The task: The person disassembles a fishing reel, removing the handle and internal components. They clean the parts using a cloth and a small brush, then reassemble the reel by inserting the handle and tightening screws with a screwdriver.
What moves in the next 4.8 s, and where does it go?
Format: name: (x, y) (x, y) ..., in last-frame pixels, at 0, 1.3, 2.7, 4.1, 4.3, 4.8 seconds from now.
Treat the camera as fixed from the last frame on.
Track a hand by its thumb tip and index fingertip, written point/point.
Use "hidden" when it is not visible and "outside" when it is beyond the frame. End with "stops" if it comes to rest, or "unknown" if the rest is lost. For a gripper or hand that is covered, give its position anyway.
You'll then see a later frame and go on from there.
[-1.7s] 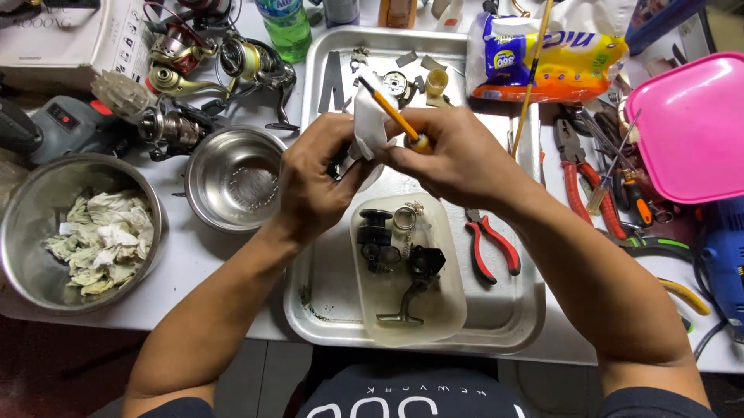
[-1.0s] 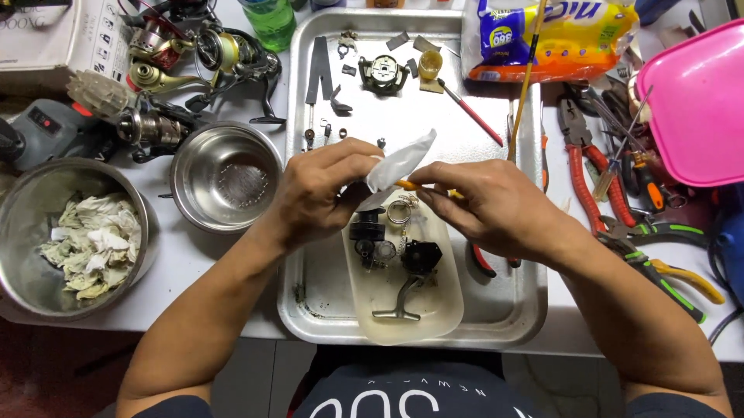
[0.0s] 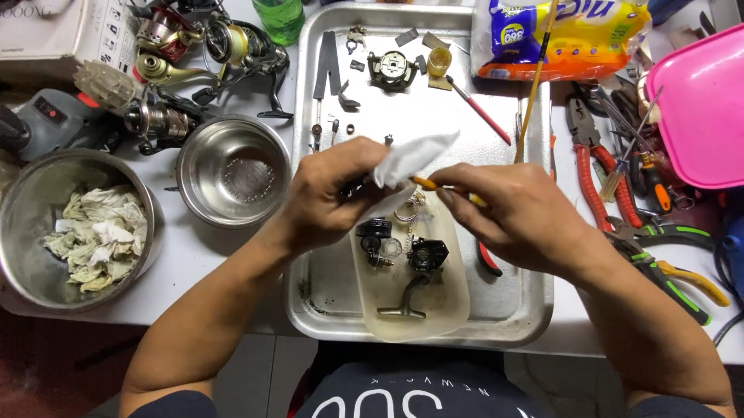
yellow-handled screwdriver: (448, 189) (444, 205) (430, 202) (439, 217) (441, 219) (444, 226)
white tissue: (407, 160) (396, 193) (396, 185) stops
left hand: (401, 196)/(403, 173) (388, 178)/(397, 171) (386, 180)/(397, 170) (384, 177)/(392, 158) (388, 178)/(396, 165) (386, 184)/(396, 170)
right hand: (445, 200)/(431, 181) (427, 213)/(424, 194) (429, 209)/(416, 199) (433, 197)/(412, 217) (430, 199)/(411, 220) (434, 200)/(410, 225)

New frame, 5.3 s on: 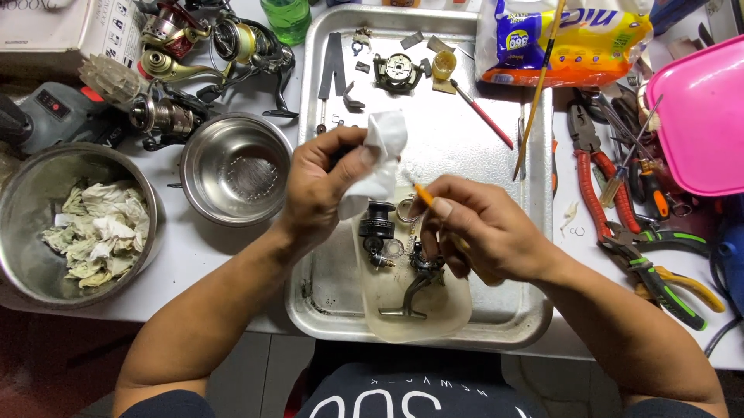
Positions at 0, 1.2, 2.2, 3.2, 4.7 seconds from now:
yellow-handled screwdriver: (451, 226) (657, 126) (449, 198) (443, 206) (452, 203)
white tissue: (380, 157) (609, 146) stops
black reel side cover: (344, 156) (377, 161) (377, 167) (379, 174) (380, 180)
left hand: (370, 159)/(381, 139) (369, 197)/(397, 130) (384, 196)/(405, 120) (380, 201)/(414, 129) (401, 199)/(414, 144)
right hand: (434, 205)/(414, 218) (632, 137)/(646, 109) (449, 220)/(419, 175) (444, 229)/(411, 182) (467, 230)/(431, 161)

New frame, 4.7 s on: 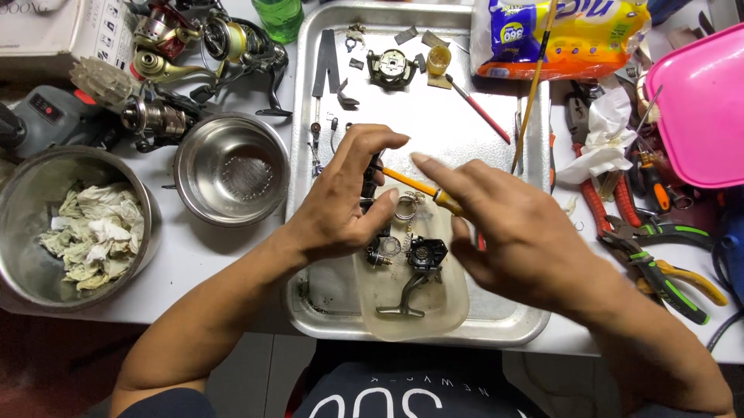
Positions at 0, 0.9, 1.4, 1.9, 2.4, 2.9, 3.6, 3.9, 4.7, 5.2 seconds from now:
yellow-handled screwdriver: (443, 199) (443, 193) (436, 176) (431, 174) (432, 161) (432, 157) (434, 155) (436, 155) (437, 154) (440, 150)
black reel side cover: (371, 176) (363, 161) (354, 150) stops
left hand: (392, 195)/(404, 140) (376, 178)/(383, 121) (359, 171)/(372, 112) (363, 169)/(370, 105) (359, 166)/(366, 101) (359, 164)/(366, 100) (359, 161)/(364, 99) (361, 159)/(365, 100) (363, 160)/(368, 109) (364, 161)/(369, 108)
right hand: (460, 225)/(420, 157) (459, 216)/(452, 161) (454, 189)/(442, 169) (478, 176)/(458, 153) (460, 177)/(477, 127) (459, 178)/(470, 121) (464, 171)/(485, 102) (473, 151)/(474, 107) (476, 150)/(473, 116) (471, 171)/(465, 132)

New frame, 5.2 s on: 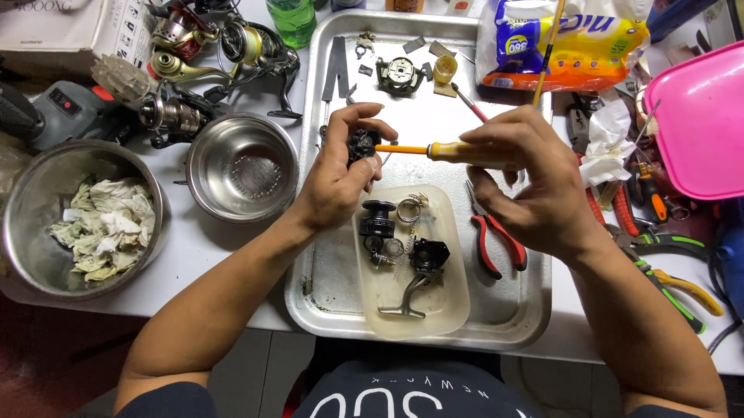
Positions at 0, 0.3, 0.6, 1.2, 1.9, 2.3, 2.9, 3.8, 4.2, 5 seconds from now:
yellow-handled screwdriver: (446, 152) (449, 148) (498, 101) (452, 160) (448, 175) (522, 126) (550, 172) (484, 190) (463, 198) (463, 197)
black reel side cover: (363, 145) (363, 145) (373, 147) (406, 177) (409, 182) (397, 166) (400, 163) (395, 164) (395, 170) (393, 171)
left hand: (372, 162)/(379, 111) (370, 161)/(379, 113) (376, 176)/(388, 108) (421, 213)/(414, 121) (424, 217)/(419, 122) (413, 200)/(402, 109) (418, 197)/(406, 108) (392, 178)/(408, 117) (394, 173)/(424, 147) (398, 187)/(423, 149)
right hand: (476, 174)/(471, 135) (482, 158)/(471, 146) (521, 132)/(533, 108) (422, 185)/(423, 186) (425, 192)/(434, 189) (489, 152)/(490, 148) (541, 195)/(559, 198) (469, 205)/(482, 205) (452, 211)/(470, 210) (451, 208)/(462, 206)

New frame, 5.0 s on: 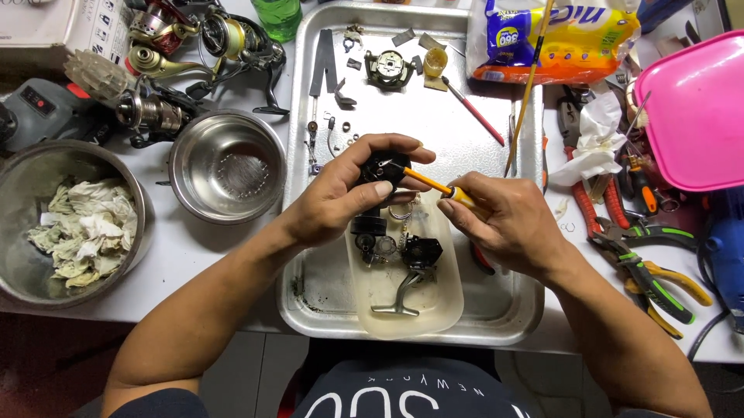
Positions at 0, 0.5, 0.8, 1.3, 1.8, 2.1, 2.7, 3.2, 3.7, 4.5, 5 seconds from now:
yellow-handled screwdriver: (456, 194) (459, 191) (462, 196) (444, 163) (542, 165) (543, 173) (532, 185) (495, 176) (442, 176) (430, 181) (428, 189)
black reel side cover: (384, 170) (378, 164) (363, 167) (364, 180) (355, 158) (361, 156) (362, 165) (357, 152) (353, 149) (358, 156) (354, 157)
left hand: (389, 186)/(414, 147) (388, 173)/(404, 143) (391, 161)/(397, 154) (402, 184)/(408, 173) (382, 161)/(390, 127) (383, 160)/(391, 129) (370, 155)/(386, 125) (360, 184)/(373, 115) (362, 177)/(369, 104) (364, 180)/(374, 101) (363, 176)/(372, 99)
right hand: (444, 205)/(455, 203) (450, 203)/(457, 198) (456, 199)/(453, 199) (424, 186)/(416, 190) (529, 180)/(559, 194) (527, 194)/(557, 201) (530, 201)/(557, 219) (501, 204)/(479, 163) (453, 205)/(431, 169) (445, 205)/(418, 170) (426, 210)/(409, 174)

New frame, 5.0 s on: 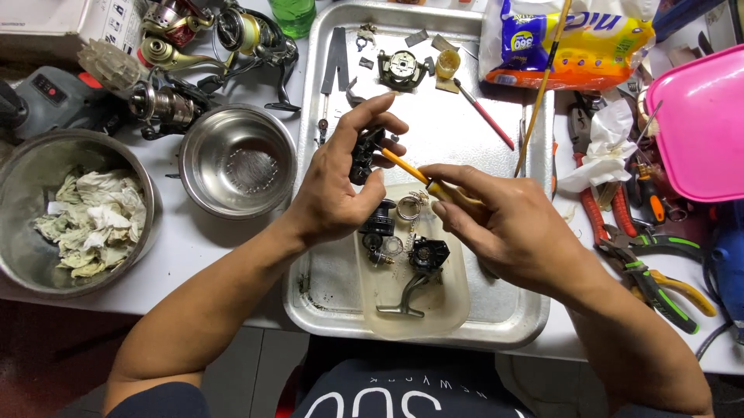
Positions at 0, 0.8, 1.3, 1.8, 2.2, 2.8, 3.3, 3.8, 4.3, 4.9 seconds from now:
yellow-handled screwdriver: (439, 189) (433, 188) (430, 187) (433, 175) (436, 171) (440, 170) (441, 167) (443, 161) (451, 143) (491, 122)
black reel side cover: (366, 156) (364, 157) (358, 152) (356, 148) (355, 143) (358, 143) (355, 140) (357, 140) (357, 139) (351, 146)
left hand: (375, 175)/(388, 98) (360, 181)/(387, 98) (363, 167)/(375, 91) (365, 164)/(369, 87) (362, 154)/(370, 90) (361, 151)/(371, 90) (360, 149)/(360, 83) (361, 151)/(364, 85) (360, 148)/(373, 97) (371, 134)/(385, 129)
right hand: (437, 210)/(420, 174) (424, 205)/(409, 171) (442, 215)/(418, 159) (432, 205)/(453, 168) (456, 192)/(474, 147) (469, 190)/(473, 157) (445, 206)/(482, 135) (475, 168)/(481, 131) (485, 156)/(481, 147) (529, 137)/(547, 105)

